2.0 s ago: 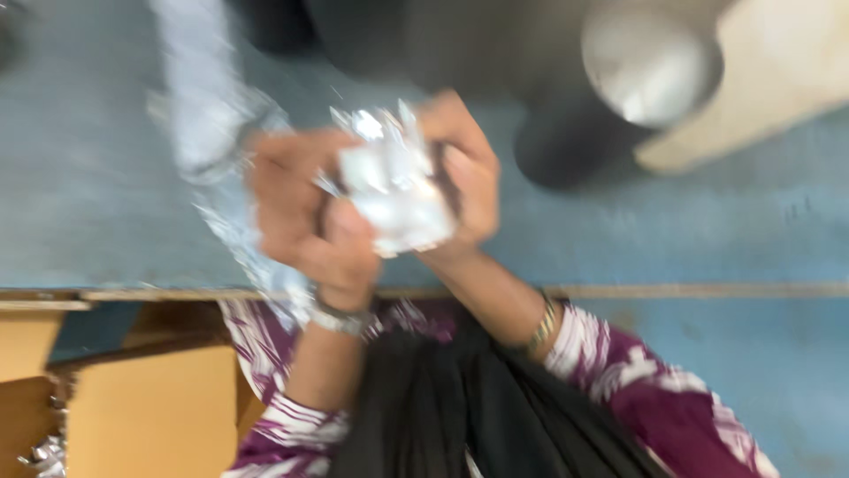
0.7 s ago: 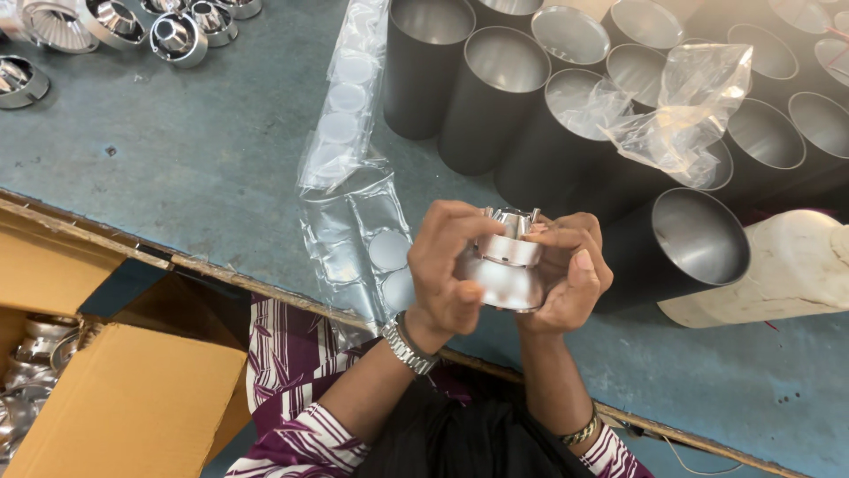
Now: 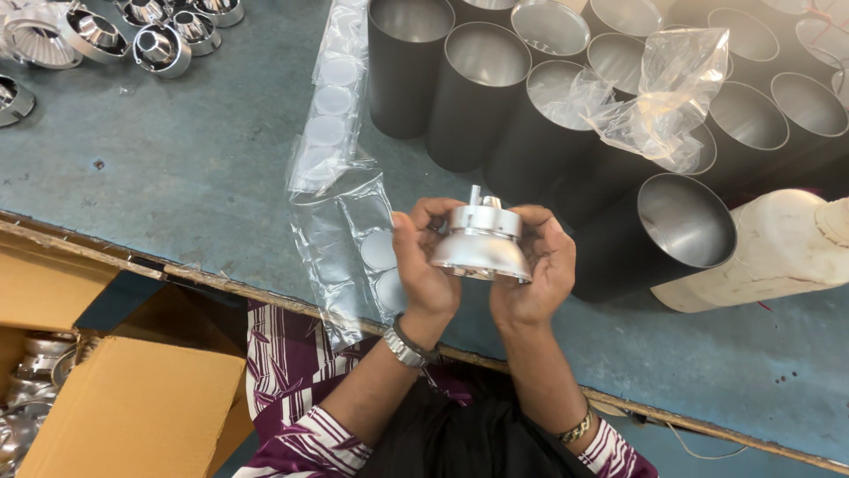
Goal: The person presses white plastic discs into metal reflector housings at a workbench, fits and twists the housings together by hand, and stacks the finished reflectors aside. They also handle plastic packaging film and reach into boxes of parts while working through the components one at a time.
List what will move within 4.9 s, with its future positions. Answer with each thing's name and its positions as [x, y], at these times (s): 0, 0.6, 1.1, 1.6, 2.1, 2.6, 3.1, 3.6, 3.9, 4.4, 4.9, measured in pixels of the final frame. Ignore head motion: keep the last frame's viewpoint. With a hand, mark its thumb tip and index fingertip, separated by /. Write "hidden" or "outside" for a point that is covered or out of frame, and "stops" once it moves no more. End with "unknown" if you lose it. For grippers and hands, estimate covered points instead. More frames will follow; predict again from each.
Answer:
assembled chrome reflector: [482, 242] [462, 249] [490, 265] [492, 271] [545, 252] [495, 272] [502, 283] [505, 275] [490, 263] [485, 278] [491, 274]
left hand: [387, 215]/[456, 208] [367, 219]/[447, 214] [460, 285]/[478, 225] [495, 272]/[487, 236] [487, 304]/[481, 206] [531, 340]/[484, 233] [551, 321]/[500, 249] [533, 304]/[496, 236] [460, 250]/[468, 214] [429, 242]/[474, 231] [426, 236]/[470, 231]
right hand: [561, 229]/[521, 213] [538, 261]/[502, 225] [555, 266]/[515, 238] [550, 252]/[514, 249] [601, 239]/[562, 230] [592, 257]/[542, 230] [569, 262]/[522, 249] [568, 260]/[522, 240] [543, 249]/[505, 231] [554, 295]/[527, 237] [584, 274]/[545, 233]

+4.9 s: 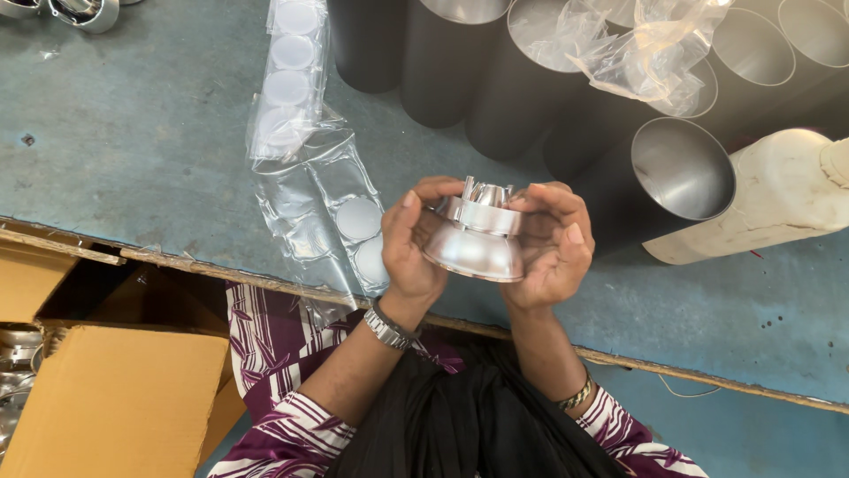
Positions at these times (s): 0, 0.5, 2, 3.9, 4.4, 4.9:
left hand: [408, 199]/[454, 190] [455, 270]/[470, 215] outside unknown
right hand: [575, 229]/[533, 189] [529, 239]/[499, 219] [430, 242]/[419, 237] [379, 252]/[377, 250] [377, 253]/[373, 251] [359, 233]/[355, 230]

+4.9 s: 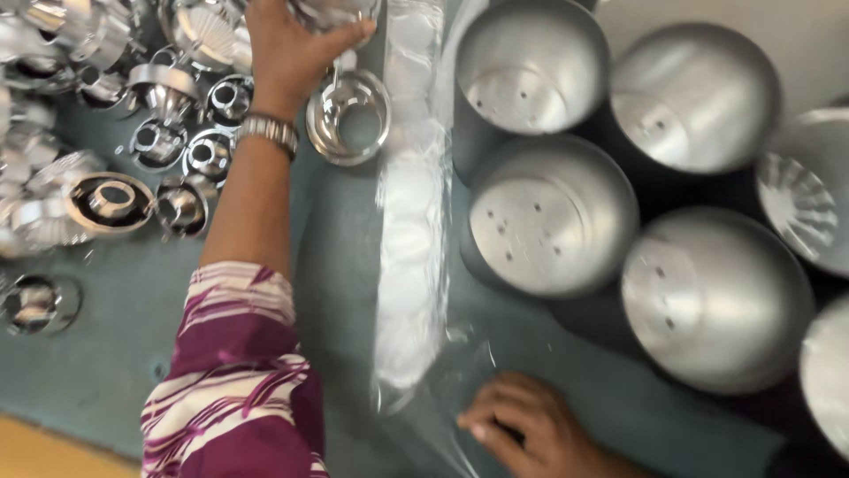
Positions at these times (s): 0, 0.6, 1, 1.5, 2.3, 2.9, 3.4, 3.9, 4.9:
silver reflector bowl housing: [334, 11] [372, 236] [528, 385] [620, 436] outside stops
chrome reflector bowl: hidden hidden hidden [370, 237] [362, 301] stops
chrome reflector bowl: hidden hidden hidden [421, 277] [427, 259] stops
small ribbed chrome reflector with posts: [349, 117] [365, 274] [297, 411] stops
left hand: [367, 38]/outside [333, 227]/[315, 209] [439, 304]/[456, 299] [387, 269]/[422, 254] outside/[548, 477] [343, 64]/outside [396, 20]/outside outside outside
right hand: [479, 426]/[474, 422] [481, 369]/[474, 348] [486, 400]/[487, 402] [669, 365]/[631, 343] [595, 377]/[599, 363] [606, 321]/[582, 323] [600, 386]/[583, 383] [576, 381]/[565, 376] [549, 357]/[549, 345]

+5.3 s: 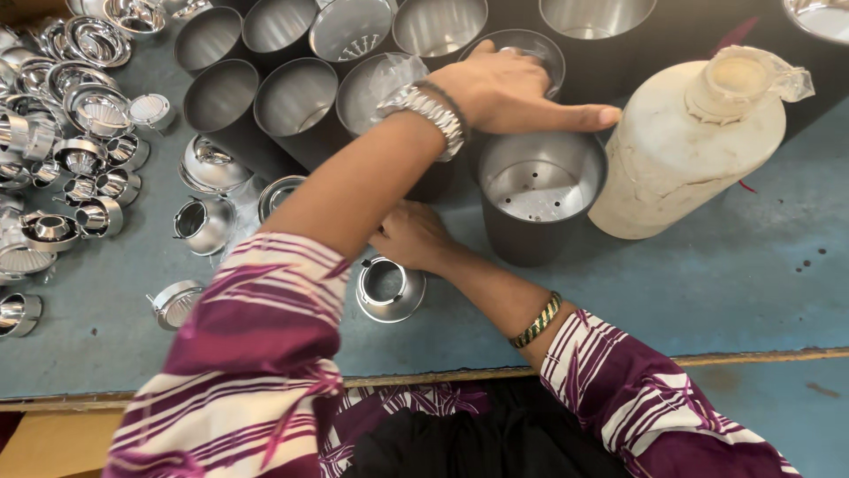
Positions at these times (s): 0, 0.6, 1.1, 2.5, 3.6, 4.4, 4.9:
chrome reflector bowl: [245, 279] [245, 279] [245, 279] [192, 247] [217, 299] stops
white translucent plastic disc: [264, 286] [264, 286] [264, 286] [264, 286] [264, 286] [298, 295] [299, 295]
left hand: [603, 124]/[503, 121] [564, 68]/[533, 41] [560, 65]/[575, 50] [238, 265]/[214, 249] [370, 330]/[282, 252] [361, 328]/[262, 249] [363, 325]/[260, 249]
right hand: [356, 228]/[365, 222] [356, 231]/[361, 192] [348, 232]/[344, 193] [413, 200]/[418, 204] [345, 288]/[344, 242] [354, 295]/[329, 256] [325, 254]/[337, 248]

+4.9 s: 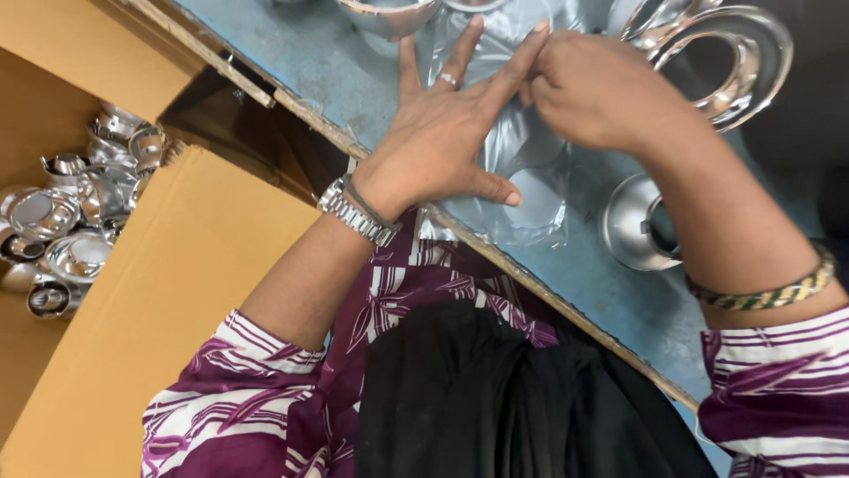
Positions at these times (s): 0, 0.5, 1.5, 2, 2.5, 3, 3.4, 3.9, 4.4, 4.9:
silver reflector bowl housing: [642, 223] [642, 223] [667, 240] [666, 244] [674, 247] [656, 241] stops
small ribbed chrome reflector with posts: outside outside outside outside outside outside outside outside outside [684, 335]
white translucent plastic disc: [540, 145] [552, 156] [719, 225] [678, 238] [673, 242] [683, 230] [675, 234] [681, 241] stops
left hand: [508, 204]/[537, 28] [508, 202]/[541, 35] [656, 277]/[725, 169] [651, 293]/[718, 164] [649, 300]/[724, 165] [638, 310]/[665, 232] [647, 288]/[643, 253] [378, 45]/outside [344, 22]/[313, 11] [664, 365]/[681, 326]
right hand: [537, 91]/[541, 92] [577, 147]/[566, 133] [732, 209]/[743, 190] [683, 218]/[700, 220] [653, 227]/[676, 220] [650, 231]/[688, 192] [657, 224]/[677, 201] [743, 178]/[730, 159] [782, 233]/[795, 215] [609, 339]/[723, 317]

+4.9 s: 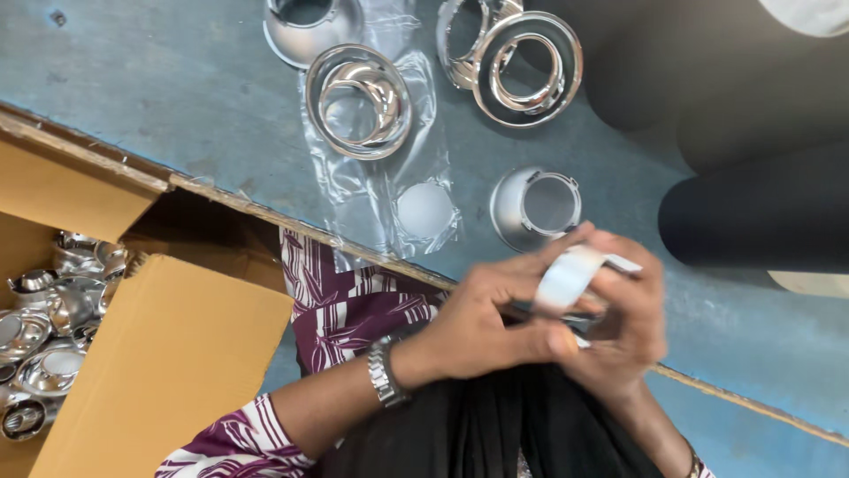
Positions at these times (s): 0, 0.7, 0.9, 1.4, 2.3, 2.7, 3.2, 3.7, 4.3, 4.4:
silver reflector bowl housing: [535, 208] [535, 208] [535, 208] [582, 226] [547, 241] [555, 246] [554, 249] [546, 253] [560, 253] [564, 253]
small ribbed chrome reflector with posts: [573, 285] [691, 259] [677, 255] [688, 260] [585, 256] [579, 248] [574, 251] [568, 251] [573, 248] [579, 248]
left hand: [562, 316]/[579, 280] [538, 278]/[540, 208] [551, 280]/[581, 166] [576, 301]/[605, 239] [544, 294]/[552, 207] [549, 291]/[555, 202] [535, 293]/[545, 205] [531, 288]/[540, 207] [593, 304]/[587, 200] [587, 303]/[582, 208]
right hand: [536, 310]/[610, 262] [638, 280]/[748, 236] [629, 279]/[748, 231] [642, 295]/[752, 246] [545, 298]/[664, 224] [527, 288]/[632, 214] [518, 279]/[604, 212] [513, 273]/[588, 207] [512, 274]/[602, 209] [528, 283]/[636, 202]

